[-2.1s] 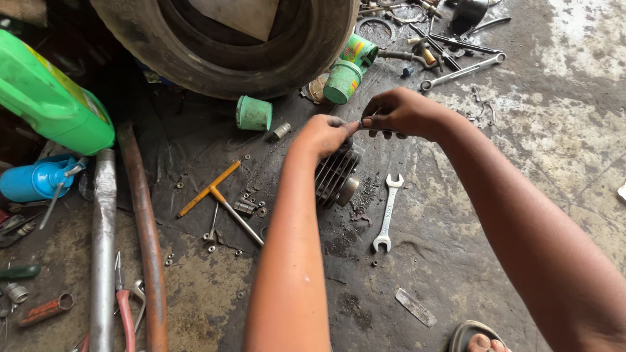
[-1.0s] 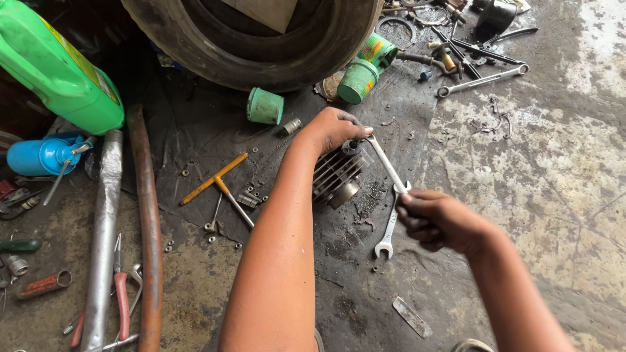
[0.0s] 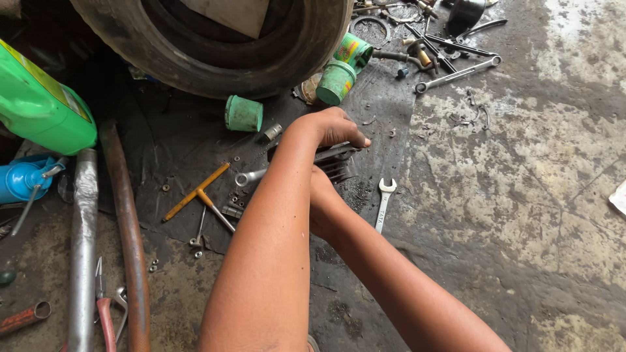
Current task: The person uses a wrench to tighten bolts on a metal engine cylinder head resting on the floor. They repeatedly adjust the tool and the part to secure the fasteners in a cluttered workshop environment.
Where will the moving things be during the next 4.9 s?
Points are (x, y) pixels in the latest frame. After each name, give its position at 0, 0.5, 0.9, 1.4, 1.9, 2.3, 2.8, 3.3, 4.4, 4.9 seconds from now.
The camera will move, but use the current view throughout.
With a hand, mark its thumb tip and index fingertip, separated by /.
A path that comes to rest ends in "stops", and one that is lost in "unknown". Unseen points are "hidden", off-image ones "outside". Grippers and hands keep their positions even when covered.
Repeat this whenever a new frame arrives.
finned metal cylinder head: (328, 163) (322, 159) (313, 160) (309, 157) (304, 159) (303, 159) (301, 157) (301, 152) (312, 118) (314, 147)
long silver ring wrench: (315, 156) (302, 154) (308, 157) (298, 160) (288, 152) (288, 147) (284, 136) (289, 116) (305, 78) (278, 126)
left hand: (365, 147)/(345, 130) (359, 146)/(354, 132) (360, 139)/(351, 112) (298, 102)/(273, 100) (252, 149)/(248, 156) (238, 126)/(239, 136) (236, 108)/(230, 118) (241, 60)/(238, 73) (313, 68)/(313, 91) (270, 124)/(270, 139)
right hand: (275, 168)/(273, 171) (277, 165)/(271, 166) (358, 143)/(358, 139) (352, 136)/(349, 138) (355, 136)/(350, 137) (352, 142)/(347, 143) (347, 141)/(342, 142) (346, 145)/(343, 146) (302, 142)/(301, 143) (344, 121)/(339, 123)

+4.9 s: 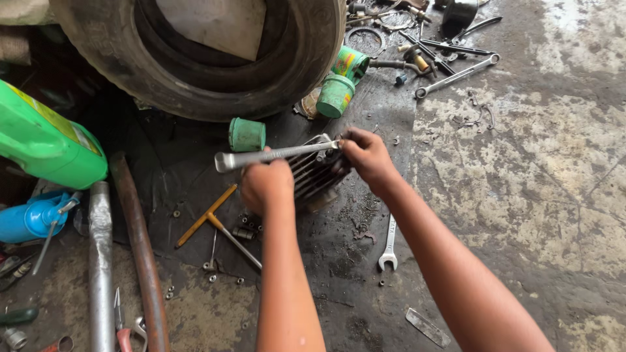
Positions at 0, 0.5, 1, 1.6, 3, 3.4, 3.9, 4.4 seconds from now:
finned metal cylinder head: (315, 174) (306, 181) (309, 178) (312, 165) (306, 166) (281, 171) (281, 171) (294, 166)
long silver ring wrench: (279, 154) (279, 160) (286, 162) (297, 129) (278, 103) (284, 211) (349, 161) (330, 151)
left hand: (271, 153)/(271, 166) (279, 165)/(244, 144) (202, 164)/(223, 149) (223, 77)/(258, 86) (196, 56)/(220, 70) (206, 176)/(229, 183) (281, 163)/(305, 170) (322, 180)/(259, 140)
right hand: (343, 143)/(339, 145) (340, 142)/(329, 132) (340, 142)/(323, 137) (350, 147)/(337, 147) (331, 155)/(328, 138) (333, 127)/(329, 138) (365, 160)/(351, 162) (335, 161)/(328, 168)

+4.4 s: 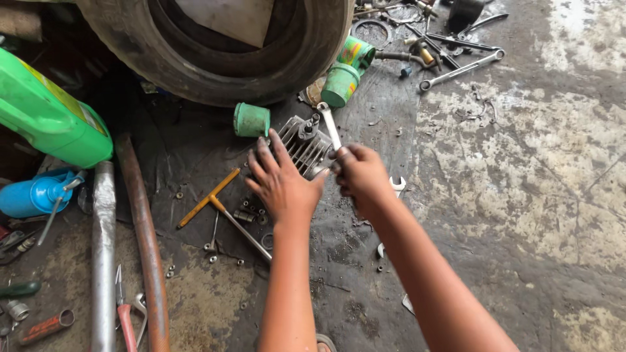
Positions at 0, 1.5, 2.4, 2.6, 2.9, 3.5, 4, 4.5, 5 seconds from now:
finned metal cylinder head: (300, 152) (297, 138) (325, 167) (341, 176) (344, 172) (339, 170) (354, 164) (363, 162) (358, 167)
long silver ring wrench: (335, 140) (342, 101) (389, 145) (385, 158) (389, 192) (389, 199) stops
small green plastic cup: (251, 120) (238, 104) (240, 135) stops
left hand: (326, 168)/(267, 126) (285, 166)/(300, 106) (340, 178)/(305, 137) (353, 196)/(327, 148) (356, 193)/(327, 147) (350, 191)/(326, 140) (375, 169)/(348, 129) (386, 166)/(360, 134) (378, 170)/(356, 132)
right hand: (340, 149)/(332, 157) (358, 88)/(350, 99) (390, 146)/(391, 151) (387, 158)/(388, 160) (372, 137)/(377, 137) (356, 144)/(369, 146) (384, 110)/(401, 118) (391, 120)/(406, 135) (391, 123)/(405, 139)

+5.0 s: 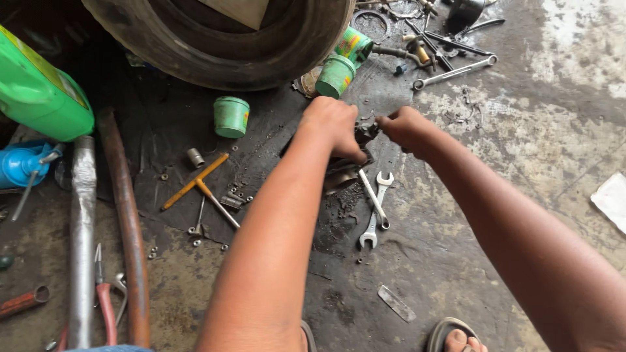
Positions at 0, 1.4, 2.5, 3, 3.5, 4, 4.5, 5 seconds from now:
finned metal cylinder head: (342, 158) (318, 162) stops
left hand: (362, 164)/(344, 124) (326, 186)/(313, 138) stops
right hand: (378, 118)/(390, 135) (344, 154)/(349, 143) (343, 154)/(354, 145) (345, 157)/(345, 146) (349, 157)/(348, 145) (343, 153)/(357, 141) (350, 147)/(351, 141) (344, 151)/(362, 146)

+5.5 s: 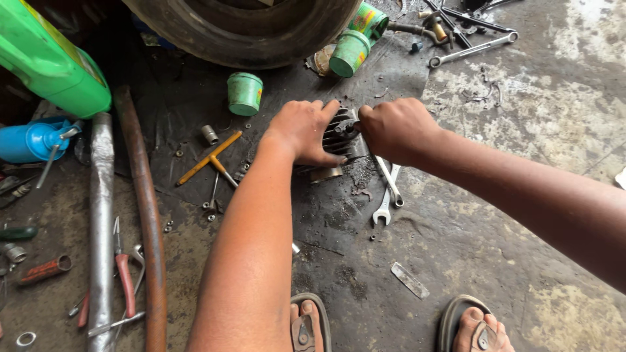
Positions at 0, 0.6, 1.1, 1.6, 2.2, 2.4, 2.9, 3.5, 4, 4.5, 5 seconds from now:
finned metal cylinder head: (335, 141) (338, 140) (338, 140) (336, 140) (339, 138) (338, 136) (332, 128) (335, 121) stops
long silver ring wrench: (383, 169) (383, 169) (383, 169) (383, 169) (383, 169) (383, 169) (381, 137) (392, 54) (394, 63) (384, 63) (352, 71)
left hand: (342, 163)/(328, 113) (342, 162)/(329, 113) (343, 161)/(330, 112) (343, 163)/(329, 112) (343, 162)/(329, 111) (342, 156)/(326, 105) (346, 128)/(313, 85) (348, 126)/(315, 91) (347, 133)/(320, 91) (352, 125)/(319, 88) (351, 111)/(308, 89)
right hand: (363, 125)/(382, 126) (364, 123)/(372, 119) (369, 120)/(374, 116) (371, 124)/(366, 117) (367, 115)/(387, 126) (382, 140)/(401, 140) (389, 167)/(390, 159) (386, 57)/(421, 78) (390, 70)/(411, 78) (387, 71)/(422, 94) (364, 73)/(366, 92)

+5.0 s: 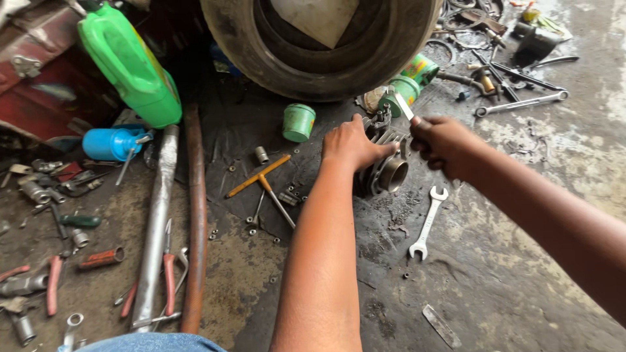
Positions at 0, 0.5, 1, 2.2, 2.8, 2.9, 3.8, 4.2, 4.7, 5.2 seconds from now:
finned metal cylinder head: (379, 159) (384, 170) (382, 174) (393, 169) (424, 159) (425, 156) (402, 162) (400, 164) (416, 167) (407, 156)
long silver ring wrench: (413, 119) (456, 122) (450, 128) (468, 126) (498, 134) (504, 120) (491, 132) (482, 125) (459, 155) (491, 114)
left hand: (399, 152)/(358, 127) (391, 189)/(377, 144) (387, 195)/(381, 144) (405, 185)/(384, 142) (452, 155)/(402, 112) (443, 159)/(402, 113) (408, 183)/(395, 135) (408, 183)/(393, 136) (430, 161)/(390, 129) (422, 173)/(397, 122)
right hand: (414, 118)/(414, 135) (452, 116)/(472, 125) (438, 135)/(466, 135) (452, 127)/(474, 138) (476, 115)/(475, 127) (479, 100)/(486, 117) (455, 142)/(487, 152) (452, 139)/(484, 140) (445, 129)/(449, 158) (462, 101)/(459, 118)

